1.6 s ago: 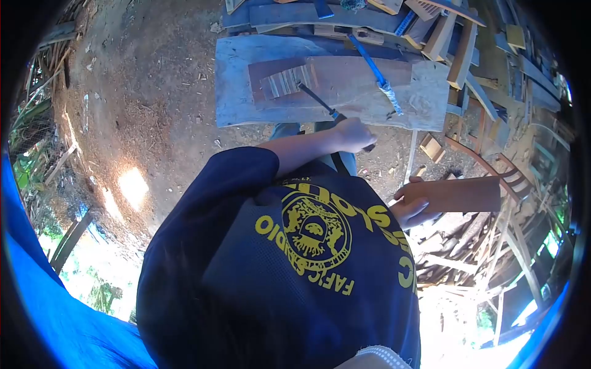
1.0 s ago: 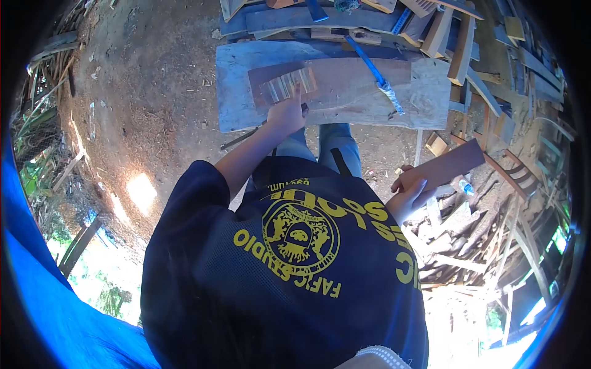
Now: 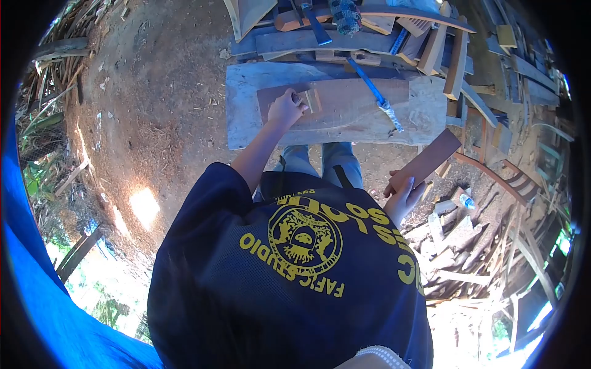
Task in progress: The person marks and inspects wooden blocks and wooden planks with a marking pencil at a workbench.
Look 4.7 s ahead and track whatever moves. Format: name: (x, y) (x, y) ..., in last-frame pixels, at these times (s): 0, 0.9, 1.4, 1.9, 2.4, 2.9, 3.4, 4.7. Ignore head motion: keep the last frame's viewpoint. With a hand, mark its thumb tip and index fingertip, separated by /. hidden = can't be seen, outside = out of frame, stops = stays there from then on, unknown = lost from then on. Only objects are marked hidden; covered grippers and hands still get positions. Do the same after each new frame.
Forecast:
chisel with dark handle: hidden hidden hidden hidden (285, 128) (331, 131) (328, 136) (328, 140)
long reddish-brown wooden block: (425, 162) (417, 166) (410, 161) (401, 157) (401, 158) (406, 166) (405, 167) (400, 165)
left hand: (306, 106)/(295, 97) (305, 105)/(297, 98) (303, 104)/(297, 99) (302, 108)/(293, 93) (329, 128)/(327, 122) (370, 153)/(369, 145) (358, 168)/(356, 162) (354, 176)/(352, 169)
right hand: (412, 175)/(414, 172) (408, 179)/(404, 177) (402, 175)/(397, 173) (394, 171)/(391, 170) (394, 172)/(391, 171) (399, 179)/(399, 177) (398, 179)/(398, 178) (393, 178)/(392, 178)

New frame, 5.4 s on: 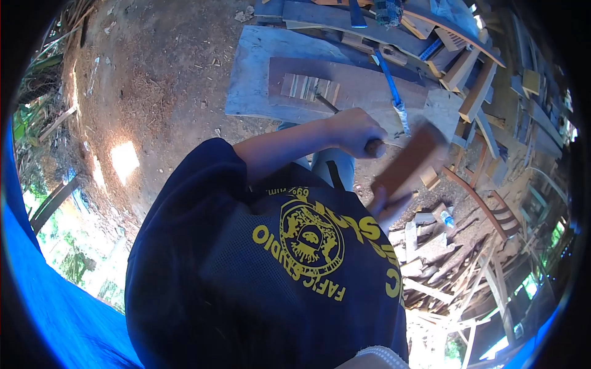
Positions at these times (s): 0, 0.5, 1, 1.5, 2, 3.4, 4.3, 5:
chisel with dark handle: (344, 116) (345, 121) (346, 129) (321, 149) (276, 85) (309, 92) (352, 110) (351, 110)
long reddish-brown wooden block: (409, 162) (420, 248) (391, 187) (401, 200) (401, 185) (404, 185) (408, 176) (405, 176)
left hand: (377, 150)/(370, 144) (376, 158)/(370, 152) (368, 168)/(367, 160) (345, 177)/(348, 176) (318, 93)/(323, 75) (358, 102)/(350, 95) (391, 141)/(393, 133) (387, 143)/(391, 133)
right hand: (373, 181)/(395, 177) (371, 188)/(386, 185) (371, 198)/(382, 201) (387, 205)/(388, 206) (390, 195)/(388, 193) (394, 194)/(392, 194) (398, 186)/(400, 186) (396, 185)/(398, 186)

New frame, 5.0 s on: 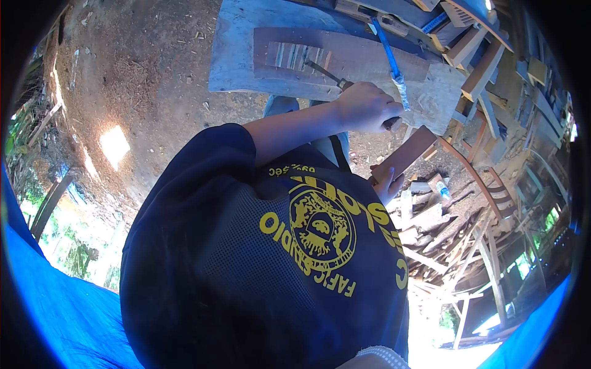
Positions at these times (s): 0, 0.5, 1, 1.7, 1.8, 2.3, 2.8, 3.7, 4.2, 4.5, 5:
chisel with dark handle: (346, 86) (348, 87) (347, 81) (348, 82) (347, 81) (348, 81) (352, 87) (315, 113) hidden hidden hidden
long reddish-brown wooden block: (404, 157) (404, 156) (404, 155) (403, 154) (404, 153) (413, 126) (411, 146) (412, 160) (399, 148) stops
left hand: (386, 124)/(391, 114) (388, 124)/(391, 113) (391, 115)/(394, 104) (392, 116)/(393, 105) (393, 114)/(393, 105) (393, 113)/(390, 107) (391, 121)/(389, 113) (339, 141)/(341, 138) (310, 67)/(317, 42) (311, 62)/(313, 43) (322, 52)/(311, 36)
right hand: (394, 166)/(396, 166) (393, 166)/(396, 165) (393, 165)/(396, 165) (393, 165)/(396, 165) (395, 165)/(397, 165) (420, 175)/(428, 168) (400, 163)/(409, 162) (406, 169)/(399, 167) (394, 155)/(387, 156) (389, 151)/(382, 151) (394, 153)/(385, 153)

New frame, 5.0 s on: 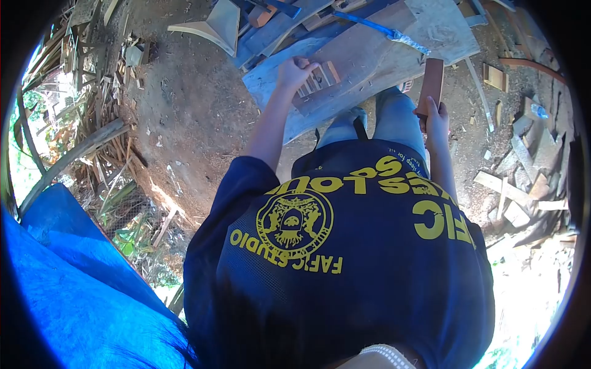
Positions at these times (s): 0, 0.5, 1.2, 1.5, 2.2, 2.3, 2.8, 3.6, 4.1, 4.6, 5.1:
chisel with dark handle: hidden hidden hidden hidden hidden hidden hidden (365, 79) (367, 70) (358, 53) (345, 73)
long reddish-brown wooden block: (430, 89) (428, 89) (421, 84) (431, 92) (438, 100) (438, 100) (439, 104) (433, 92) (428, 97) (423, 85) (420, 82)
left hand: (319, 67)/(306, 63) (314, 93)/(295, 87) (322, 88)/(305, 76) (316, 80)/(307, 82) (311, 79)/(305, 77) (311, 78)/(305, 75) (303, 70)/(299, 72) (415, 89)/(409, 78) (413, 75)/(411, 68) (401, 54)/(400, 48) (387, 76)/(382, 73)
right hand: (429, 96)/(426, 102) (427, 96)/(424, 102) (421, 93)/(422, 100) (430, 102)/(431, 108) (437, 108)/(437, 115) (437, 109)/(437, 115) (437, 113)/(438, 118) (432, 106)/(436, 110) (427, 103)/(432, 106) (425, 97)/(432, 100) (423, 95)/(431, 97)

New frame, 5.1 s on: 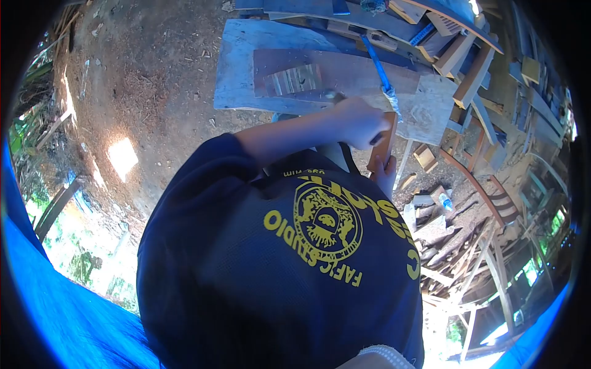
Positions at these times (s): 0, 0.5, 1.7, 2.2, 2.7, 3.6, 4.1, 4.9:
chisel with dark handle: (340, 101) (246, 96) (259, 59) (295, 79) (336, 108) stops
long reddish-brown wooden block: (382, 144) (374, 144) (376, 147) (372, 145) (364, 157) (367, 157) (442, 186) (397, 160)
small grooved wooden block: (295, 79) (302, 75) (320, 78) stops
left hand: (372, 133)/(370, 127) (298, 95)/(282, 82) (299, 71)/(321, 52) (323, 100)/(317, 96) (377, 137)/(371, 132) (380, 139)/(381, 132) (382, 138)/(381, 130) (377, 138)/(373, 131)
right hand: (378, 156)/(381, 159) (369, 158)/(375, 160) (371, 163)/(377, 163) (368, 160)/(373, 161) (362, 161)/(367, 162) (364, 162)/(369, 164) (428, 192)/(426, 184) (386, 177)/(387, 172)

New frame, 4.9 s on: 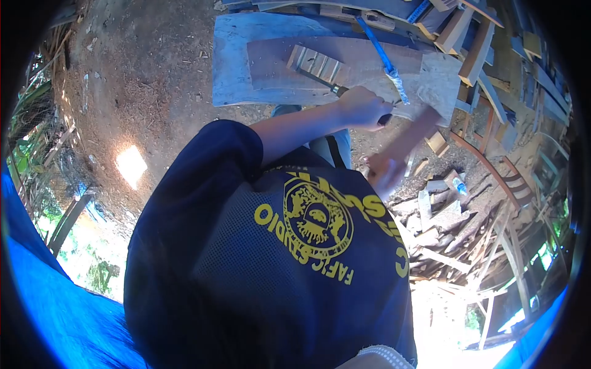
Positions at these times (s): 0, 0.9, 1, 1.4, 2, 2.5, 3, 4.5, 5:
chisel with dark handle: (340, 91) (342, 89) (342, 89) (343, 89) (345, 88) (341, 88) (342, 90) (343, 79) (341, 80)
long reddish-brown wooden block: (406, 142) (434, 168) (436, 168) (434, 165) (395, 139) (442, 181) (432, 175) (406, 121) (426, 145)
left hand: (383, 120)/(378, 114) (382, 121)/(378, 116) (383, 122)/(380, 116) (385, 121)/(383, 114) (388, 118)/(386, 110) (382, 118)/(380, 111) (379, 126)/(370, 113) (386, 113)/(376, 102) (383, 112)/(374, 102)
right hand: (397, 162)/(397, 156) (423, 176)/(426, 167) (423, 176)/(428, 167) (421, 172)/(426, 166) (384, 160)/(400, 163) (428, 180)/(429, 177) (421, 181)/(424, 174) (394, 141)/(399, 139) (412, 157)/(415, 155)

